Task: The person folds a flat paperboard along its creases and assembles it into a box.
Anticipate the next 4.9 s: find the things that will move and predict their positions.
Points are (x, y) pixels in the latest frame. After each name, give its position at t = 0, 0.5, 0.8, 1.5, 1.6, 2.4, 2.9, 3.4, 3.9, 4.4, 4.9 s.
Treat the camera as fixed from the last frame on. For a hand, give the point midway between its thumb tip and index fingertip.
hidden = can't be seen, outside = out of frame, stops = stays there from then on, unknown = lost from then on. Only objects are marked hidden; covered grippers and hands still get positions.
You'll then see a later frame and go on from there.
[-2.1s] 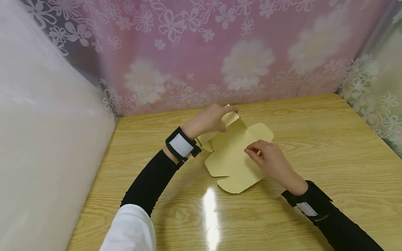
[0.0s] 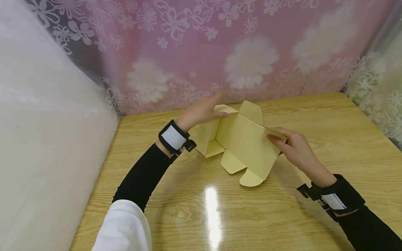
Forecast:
yellow paperboard box: (240, 141) (240, 141) (240, 139) (239, 117) (240, 112) (241, 111) (242, 110) (241, 110) (237, 114) (235, 123) (233, 129)
left hand: (231, 105) (224, 111) (224, 112) (219, 102) (218, 100) (216, 102) (215, 103) (213, 105) (212, 111) (214, 120) (213, 127)
right hand: (270, 133) (270, 133) (269, 133) (274, 138) (274, 137) (245, 146) (243, 136) (247, 130) (256, 128) (258, 128) (256, 135)

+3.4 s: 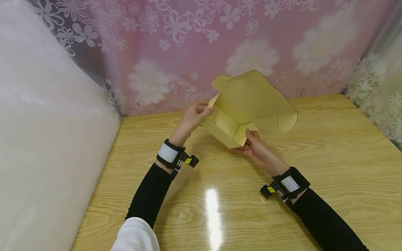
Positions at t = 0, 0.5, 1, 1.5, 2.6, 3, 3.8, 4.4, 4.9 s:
yellow paperboard box: (242, 112) (238, 116) (236, 124) (234, 130) stops
left hand: (214, 106) (214, 112) (215, 121) (215, 128) (212, 133) (201, 124) (199, 120) (203, 123) (207, 122)
right hand: (249, 131) (257, 129) (259, 129) (257, 136) (254, 137) (265, 122) (265, 116) stops

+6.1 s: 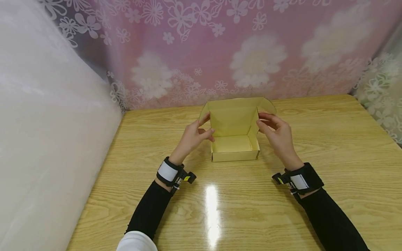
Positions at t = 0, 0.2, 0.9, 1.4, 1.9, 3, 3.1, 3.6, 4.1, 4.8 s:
left hand: (215, 121) (215, 122) (216, 124) (216, 127) (215, 130) stops
right hand: (260, 118) (259, 117) (259, 119) (256, 124) (255, 127) (260, 122) (259, 123) (258, 124) (257, 126) (256, 128)

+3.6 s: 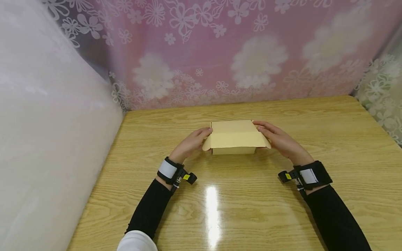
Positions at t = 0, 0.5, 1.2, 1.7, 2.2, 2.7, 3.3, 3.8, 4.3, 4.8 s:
left hand: (215, 129) (214, 129) (215, 130) (215, 132) (216, 133) (216, 134) (217, 134) (215, 139) (215, 138) (214, 135)
right hand: (259, 125) (258, 126) (257, 128) (257, 129) (256, 130) (255, 130) (256, 132) stops

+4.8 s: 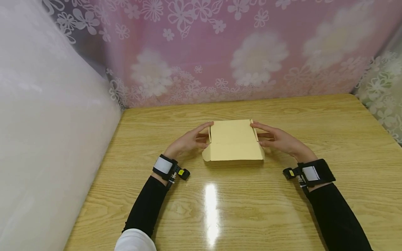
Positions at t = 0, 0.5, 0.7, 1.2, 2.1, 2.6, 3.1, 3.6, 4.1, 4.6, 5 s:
left hand: (213, 134) (212, 131) (212, 130) (212, 130) (218, 133) (217, 134) (215, 135) (205, 118) (212, 123) stops
right hand: (257, 133) (258, 130) (258, 129) (261, 128) (262, 127) (261, 130) (261, 130) (271, 118) (268, 120) stops

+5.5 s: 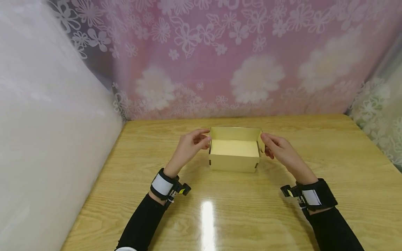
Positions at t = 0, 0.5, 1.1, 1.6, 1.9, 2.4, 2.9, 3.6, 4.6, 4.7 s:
left hand: (214, 134) (214, 134) (214, 137) (214, 137) (214, 138) (214, 142) (214, 145) (214, 148) (215, 145) (215, 144)
right hand: (266, 142) (264, 143) (263, 144) (262, 143) (262, 143) (263, 147) (257, 143) stops

